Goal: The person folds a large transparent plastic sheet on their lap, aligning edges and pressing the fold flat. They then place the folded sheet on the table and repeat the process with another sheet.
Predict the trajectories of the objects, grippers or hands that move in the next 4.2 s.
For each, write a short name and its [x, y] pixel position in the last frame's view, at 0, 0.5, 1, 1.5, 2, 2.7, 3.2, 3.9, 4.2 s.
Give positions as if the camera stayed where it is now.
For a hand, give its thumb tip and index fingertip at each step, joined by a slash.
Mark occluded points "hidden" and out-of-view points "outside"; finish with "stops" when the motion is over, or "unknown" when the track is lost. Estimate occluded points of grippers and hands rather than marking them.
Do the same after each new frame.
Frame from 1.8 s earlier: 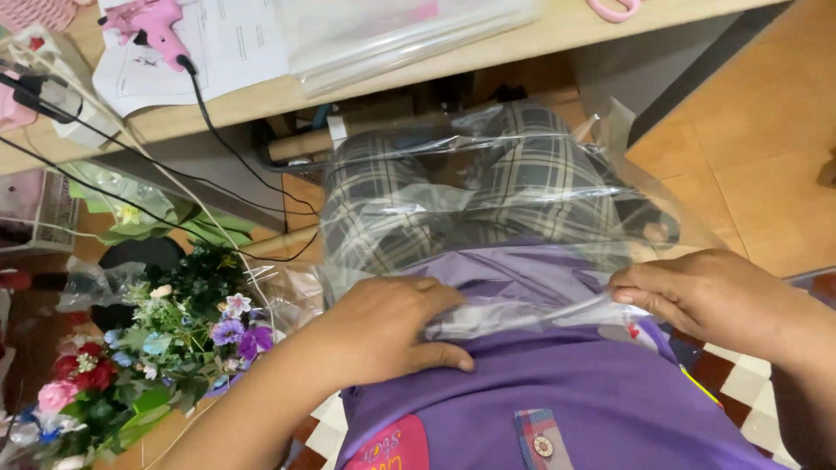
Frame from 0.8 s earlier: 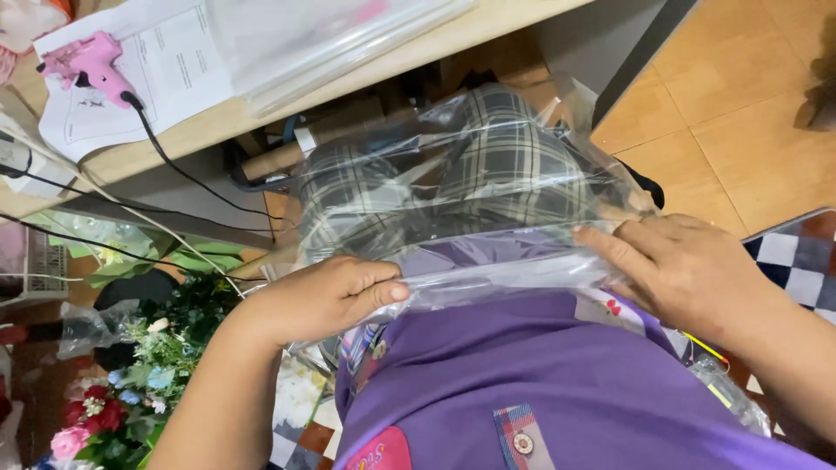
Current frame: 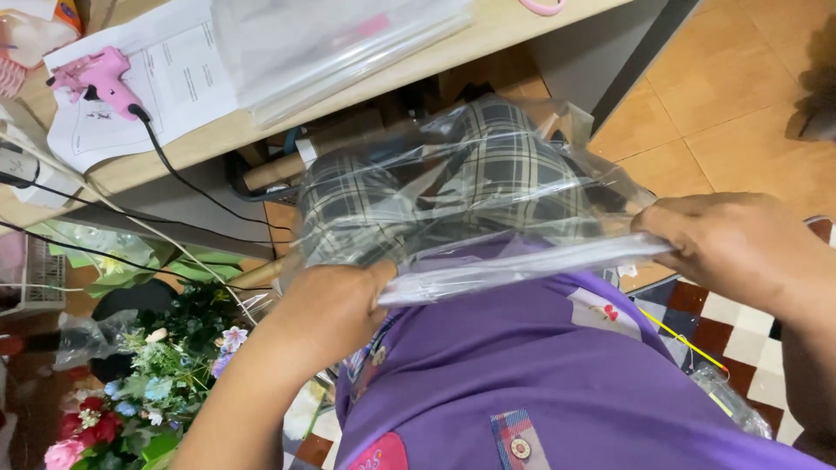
large transparent plastic sheet: [470, 222] [475, 215] [468, 222] [482, 225] [498, 223] [493, 148] [475, 144] [479, 211] [452, 228]
left hand: [377, 312]/[382, 292] [417, 312]/[394, 312] [381, 325]/[361, 321] [353, 329]/[358, 306] [347, 332]/[352, 307] [292, 272]/[293, 253] [260, 259]/[262, 235] [380, 298]/[372, 267] [372, 326]/[353, 300]
right hand: [645, 253]/[653, 243] [582, 259]/[546, 217] [663, 190]/[652, 189] [721, 223]/[720, 192] [766, 199]/[749, 202] [744, 113]/[760, 99] [716, 128]/[703, 115] [606, 273]/[641, 184] [575, 269]/[587, 224]

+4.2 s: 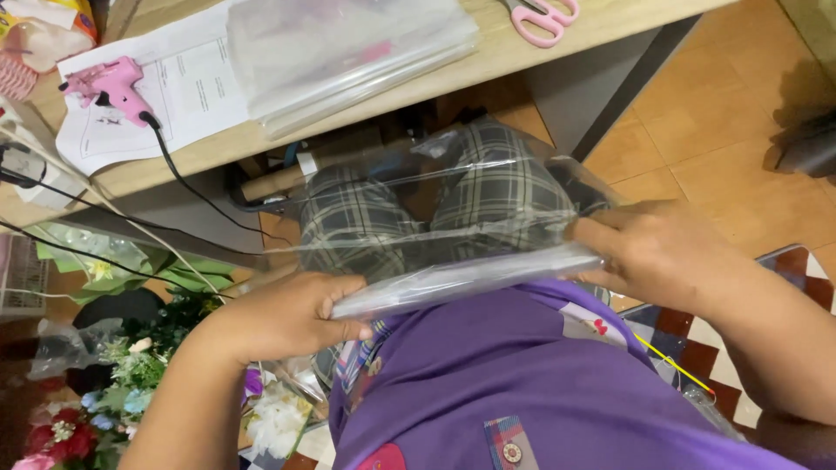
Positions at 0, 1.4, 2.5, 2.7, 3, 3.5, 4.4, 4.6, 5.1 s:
large transparent plastic sheet: [451, 242] [454, 253] [451, 249] [460, 238] [478, 238] [458, 247] [449, 251] [448, 254] [442, 262]
left hand: [372, 334]/[353, 309] [370, 327]/[415, 268] [336, 369]/[356, 321] [344, 367]/[361, 324] [346, 367]/[373, 324] [367, 344]/[400, 307] [390, 337]/[397, 281] [387, 331]/[384, 319] [368, 347]/[394, 272]
right hand: [566, 285]/[578, 242] [602, 291]/[559, 249] [680, 199]/[658, 173] [681, 166]/[667, 153] [754, 123]/[751, 112] [562, 300]/[537, 238] [566, 297]/[527, 239] [550, 285]/[506, 246] [544, 293]/[523, 260]

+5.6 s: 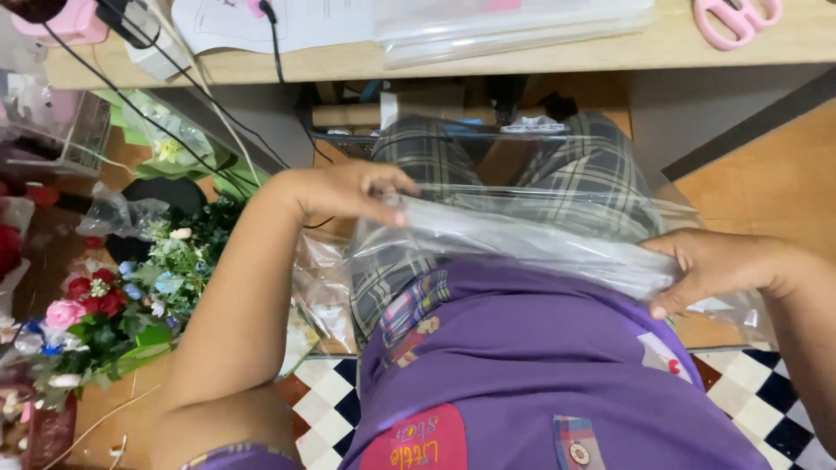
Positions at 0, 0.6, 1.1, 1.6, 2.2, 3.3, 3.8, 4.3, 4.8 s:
large transparent plastic sheet: [522, 235] [501, 230] [511, 230] [516, 225] [502, 231] [484, 231] [518, 245] [529, 239] [540, 239]
left hand: [397, 217]/[411, 196] [362, 189]/[366, 153] [328, 174]/[327, 174] [297, 194]/[352, 216] [347, 242]/[359, 249] [269, 206]/[271, 209] [472, 272]/[506, 228] [478, 266]/[507, 226] [443, 255]/[505, 222]
right hand: [651, 318]/[628, 294] [620, 318]/[591, 288] [618, 310]/[591, 272] [611, 299]/[582, 265] [622, 302]/[594, 267] [614, 297]/[584, 275] [609, 302]/[579, 257] [663, 305]/[617, 256] [659, 306]/[626, 260]

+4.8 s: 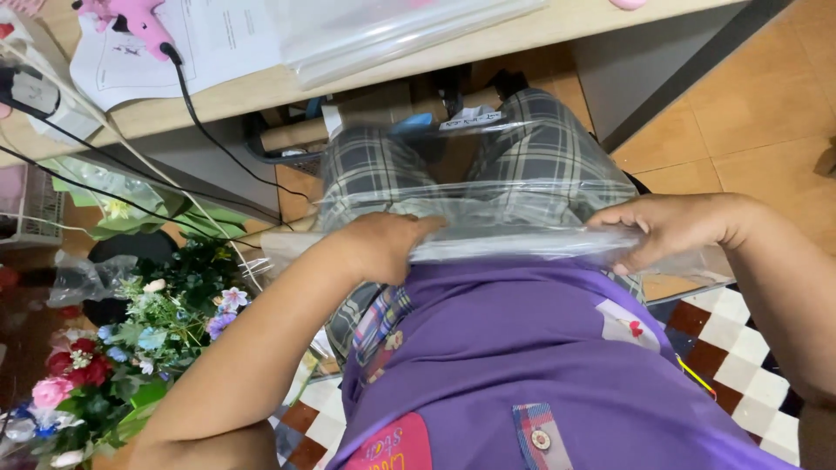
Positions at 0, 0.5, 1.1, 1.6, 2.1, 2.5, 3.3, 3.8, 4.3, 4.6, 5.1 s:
large transparent plastic sheet: [490, 232] [496, 228] [494, 216] [464, 214] [468, 214] [476, 213] [478, 208] [469, 208] [455, 207] [456, 210] [475, 209]
left hand: [394, 269]/[452, 223] [407, 254]/[422, 243] [424, 238]/[413, 214] [379, 239]/[366, 229] [392, 265]/[404, 197] [361, 260]/[378, 237] [341, 261]/[382, 213] [354, 257]/[368, 232] [276, 246]/[262, 228] [301, 247]/[297, 236] [291, 246]/[280, 240]
right hand: [616, 274]/[580, 234] [600, 260]/[554, 203] [605, 241]/[576, 231] [588, 236]/[555, 172] [607, 226]/[569, 205] [606, 226]/[582, 184] [603, 211]/[575, 183] [609, 198]/[583, 153] [619, 190]/[599, 168] [613, 202]/[601, 174] [704, 164]/[694, 173]

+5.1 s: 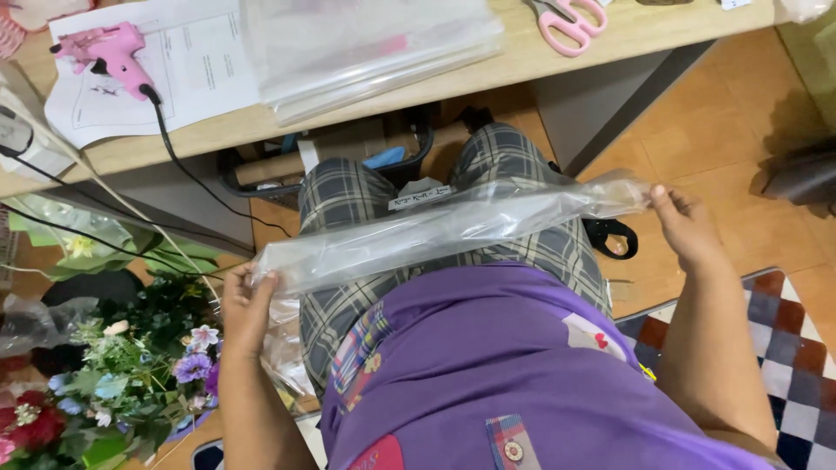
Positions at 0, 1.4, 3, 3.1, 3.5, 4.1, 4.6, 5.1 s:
large transparent plastic sheet: [451, 232] [447, 238] [461, 127] [448, 112] [471, 207] [466, 237] [463, 236] [473, 234]
left hand: [270, 275]/[258, 269] [257, 286]/[257, 271] [188, 174]/[163, 140] [162, 160]/[126, 131] [217, 275]/[205, 254] [271, 284]/[229, 249] [259, 262]/[228, 238] [289, 305]/[241, 255]
right hand: [654, 185]/[647, 193] [669, 179]/[667, 194] unknown

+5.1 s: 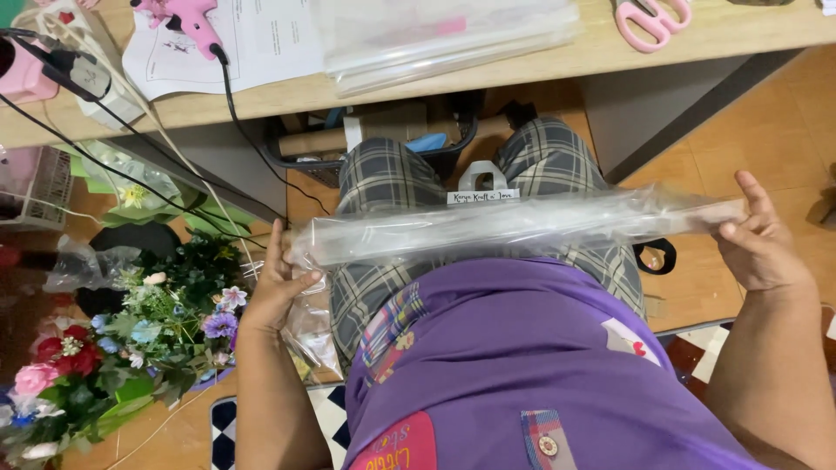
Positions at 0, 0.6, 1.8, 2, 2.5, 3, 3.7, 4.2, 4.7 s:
large transparent plastic sheet: [509, 226] [503, 221] [507, 219] [491, 221] [473, 229] [489, 227] [485, 216] [488, 218] [435, 56]
left hand: [320, 274]/[279, 221] [297, 247]/[270, 215] [332, 236]/[298, 196] [330, 241]/[286, 188] [281, 249]/[263, 203] [305, 245]/[287, 205] [302, 216]/[260, 205] [400, 222]/[395, 223] [217, 69]/outside
right hand: [722, 229]/[738, 174] [714, 207]/[737, 171] [592, 237]/[596, 164] [556, 261]/[544, 186] [557, 256]/[539, 196] [555, 255]/[546, 186] [562, 247]/[540, 216] [565, 247]/[561, 242] [671, 154]/[627, 90]

